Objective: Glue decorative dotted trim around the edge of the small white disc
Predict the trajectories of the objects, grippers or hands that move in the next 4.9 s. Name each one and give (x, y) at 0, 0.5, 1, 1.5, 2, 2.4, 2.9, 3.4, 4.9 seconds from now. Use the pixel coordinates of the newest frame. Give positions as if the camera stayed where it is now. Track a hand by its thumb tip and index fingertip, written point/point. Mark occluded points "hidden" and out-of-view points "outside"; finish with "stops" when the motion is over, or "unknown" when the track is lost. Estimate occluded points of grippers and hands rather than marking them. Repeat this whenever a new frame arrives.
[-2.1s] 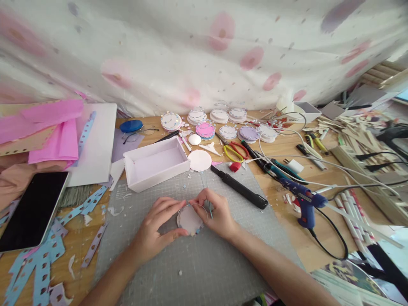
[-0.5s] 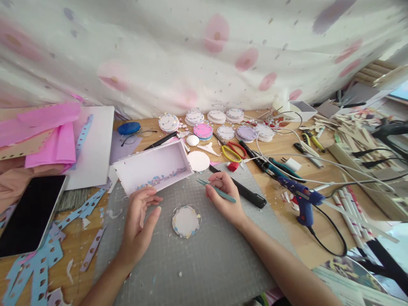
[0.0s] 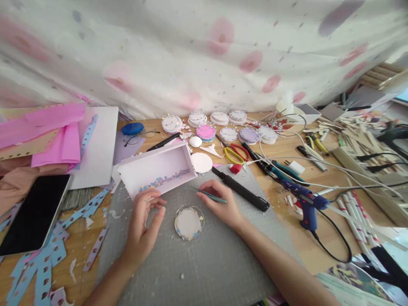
teal tweezers: (211, 196) (214, 192) (179, 183) (193, 178) (222, 192) (217, 199) (210, 201) (211, 203) outside
tiny blue paper heart: hidden hidden hidden hidden (196, 186) (189, 195) (183, 199) (184, 200) (149, 255)
left hand: (162, 206)/(161, 196) (163, 209)/(161, 197) (163, 210)/(161, 197) (162, 210)/(161, 197) (158, 200)/(157, 184) (180, 200)/(185, 196) (179, 201)/(183, 203) (179, 203)/(184, 204) (151, 282)/outside
right hand: (199, 194)/(201, 192) (202, 189)/(212, 192) (170, 181)/(174, 183) (181, 178)/(195, 180) (212, 187)/(228, 189) (209, 196)/(225, 197) (201, 199)/(217, 199) (200, 201)/(215, 201) (301, 222)/(312, 216)

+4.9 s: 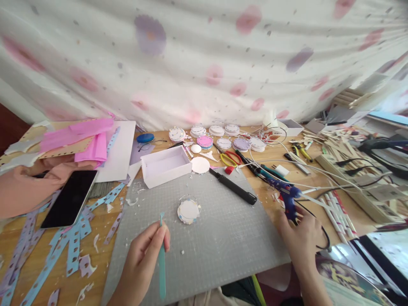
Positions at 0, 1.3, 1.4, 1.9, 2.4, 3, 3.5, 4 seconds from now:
teal tweezers: (162, 259) (176, 221) (176, 222) (166, 216) (164, 211) (174, 224) stops
blue hot glue gun: (286, 194) (218, 188) (217, 188) (213, 182) (216, 183) (218, 187) (216, 190) (215, 190)
tiny blue paper heart: (161, 215) (185, 197) (185, 197) (171, 188) (168, 185) (181, 196) stops
left hand: (163, 228)/(162, 252) (182, 202)/(176, 220) (182, 203)/(176, 221) (171, 194)/(168, 211) (169, 190)/(167, 208) (179, 203)/(174, 221) stops
right hand: (283, 211)/(293, 208) (217, 195)/(221, 198) (216, 196)/(221, 198) (213, 192)/(217, 189) (216, 190)/(219, 188) (215, 196)/(219, 197) stops

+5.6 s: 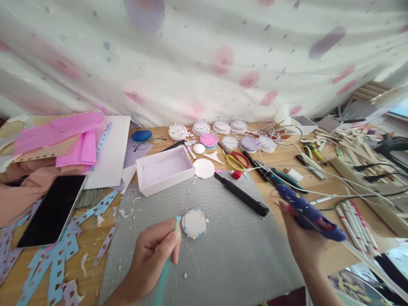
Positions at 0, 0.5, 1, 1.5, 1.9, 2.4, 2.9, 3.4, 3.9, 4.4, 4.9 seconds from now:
teal tweezers: (167, 268) (160, 302) (212, 273) (241, 225) (234, 216) (231, 216) (230, 218) (230, 219) (230, 219) (236, 214) (239, 205)
tiny blue paper heart: (178, 218) (171, 237) (205, 219) (219, 198) (211, 208) (205, 209) (203, 210) (204, 211) (203, 211) hidden hidden
left hand: (175, 231)/(169, 265) (169, 250)/(163, 290) (211, 232)/(210, 259) (211, 225)/(207, 214) (199, 232)/(197, 204) (196, 228)/(195, 206) (197, 228)/(196, 206) (197, 227)/(195, 206) (196, 228)/(195, 206) (197, 230)/(195, 207) (199, 232)/(198, 206)
right hand: (278, 204)/(287, 213) (290, 216)/(300, 221) (250, 276)/(268, 288) (230, 217)/(241, 228) (228, 208)/(237, 214) (225, 210)/(233, 215) (223, 212)/(231, 216) (223, 213)/(232, 217) (222, 214)/(231, 218) (226, 209)/(235, 212) (233, 203)/(241, 202)

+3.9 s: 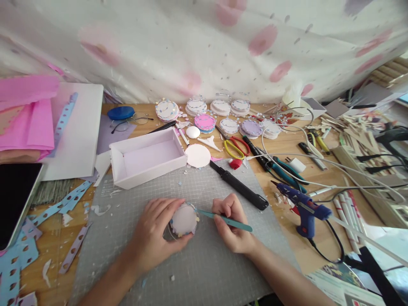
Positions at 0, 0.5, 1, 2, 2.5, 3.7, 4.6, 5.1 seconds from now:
teal tweezers: (227, 221) (233, 213) (238, 203) (234, 198) (236, 202) (172, 182) (225, 186) (219, 195)
shallow white cardboard box: (148, 157) (148, 157) (148, 157) (148, 157) (148, 157) (150, 170) (149, 164) (145, 159)
tiny cream paper heart: hidden hidden hidden hidden hidden hidden (192, 179) (187, 191)
left hand: (186, 227)/(185, 203) (186, 229)/(185, 203) (189, 231)/(188, 202) (184, 233)/(188, 204) (146, 199)/(144, 169) (161, 214)/(159, 195) (155, 207)/(151, 185) (169, 192)/(174, 188)
right hand: (217, 215)/(228, 219) (222, 208)/(233, 211) (231, 201)/(240, 199) (231, 194)/(238, 196) (233, 199)/(237, 200) (160, 186)/(161, 188) (217, 187)/(220, 186) (214, 194)/(216, 196)

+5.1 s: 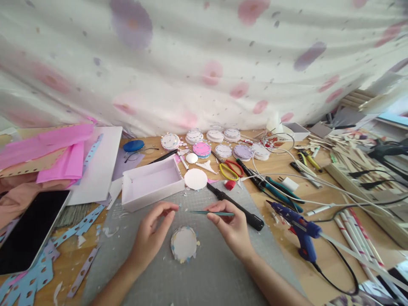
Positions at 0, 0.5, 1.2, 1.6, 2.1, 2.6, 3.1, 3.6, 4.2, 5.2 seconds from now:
teal tweezers: (214, 213) (206, 215) (206, 218) (209, 216) (213, 214) (242, 219) (177, 300) outside (159, 250) (134, 207)
blue hot glue gun: (300, 228) (300, 228) (300, 228) (300, 228) (300, 228) (300, 228) (300, 228) (301, 225) (239, 199) (288, 216)
tiny cream paper heart: (186, 210) (180, 215) (181, 221) (182, 217) (186, 214) (211, 199) (159, 242) (121, 244) (168, 210) (150, 177)
left hand: (171, 211)/(176, 208) (177, 219)/(181, 219) (178, 221)/(179, 227) (180, 220)/(182, 225) (179, 219)/(184, 223) (171, 215)/(176, 221) (171, 255)/(173, 283) (127, 262)/(126, 297) (171, 220)/(166, 240) (147, 187)/(151, 191)
right hand: (208, 212)/(211, 214) (200, 215)/(203, 216) (202, 217)/(206, 218) (206, 215)/(210, 217) (208, 213)/(213, 216) (232, 216)/(235, 219) (227, 296)/(214, 299) (293, 233)/(301, 236) (231, 207)/(239, 209) (279, 222)/(291, 224)

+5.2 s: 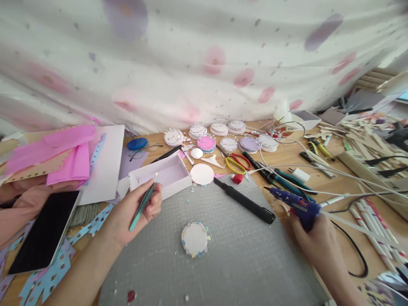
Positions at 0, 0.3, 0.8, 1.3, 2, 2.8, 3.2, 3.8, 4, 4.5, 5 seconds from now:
teal tweezers: (143, 205) (145, 202) (147, 211) (176, 207) (213, 203) (191, 205) (212, 198) (239, 193) (237, 194) (226, 203) (214, 206)
shallow white cardboard box: (161, 175) (161, 175) (160, 177) (158, 179) (176, 193) (175, 195) (175, 194) (155, 171) stops
left hand: (154, 184)/(158, 188) (157, 190)/(159, 186) (157, 199)/(162, 191) (171, 190)/(175, 190) (157, 225)/(170, 216) (161, 228)/(173, 219) (160, 227)/(174, 218) (149, 191)/(152, 182) (190, 232)/(180, 197) (186, 217)/(191, 210) (186, 218)/(192, 219)
right hand: (290, 214)/(303, 216) (300, 233)/(315, 234) (235, 252)/(234, 254) (170, 202)/(174, 202) (210, 204)/(214, 208) (195, 208)/(193, 215) (212, 202)/(217, 201) (237, 192)/(248, 194) (236, 195)/(247, 196) (226, 202)/(236, 203) (213, 208)/(222, 206)

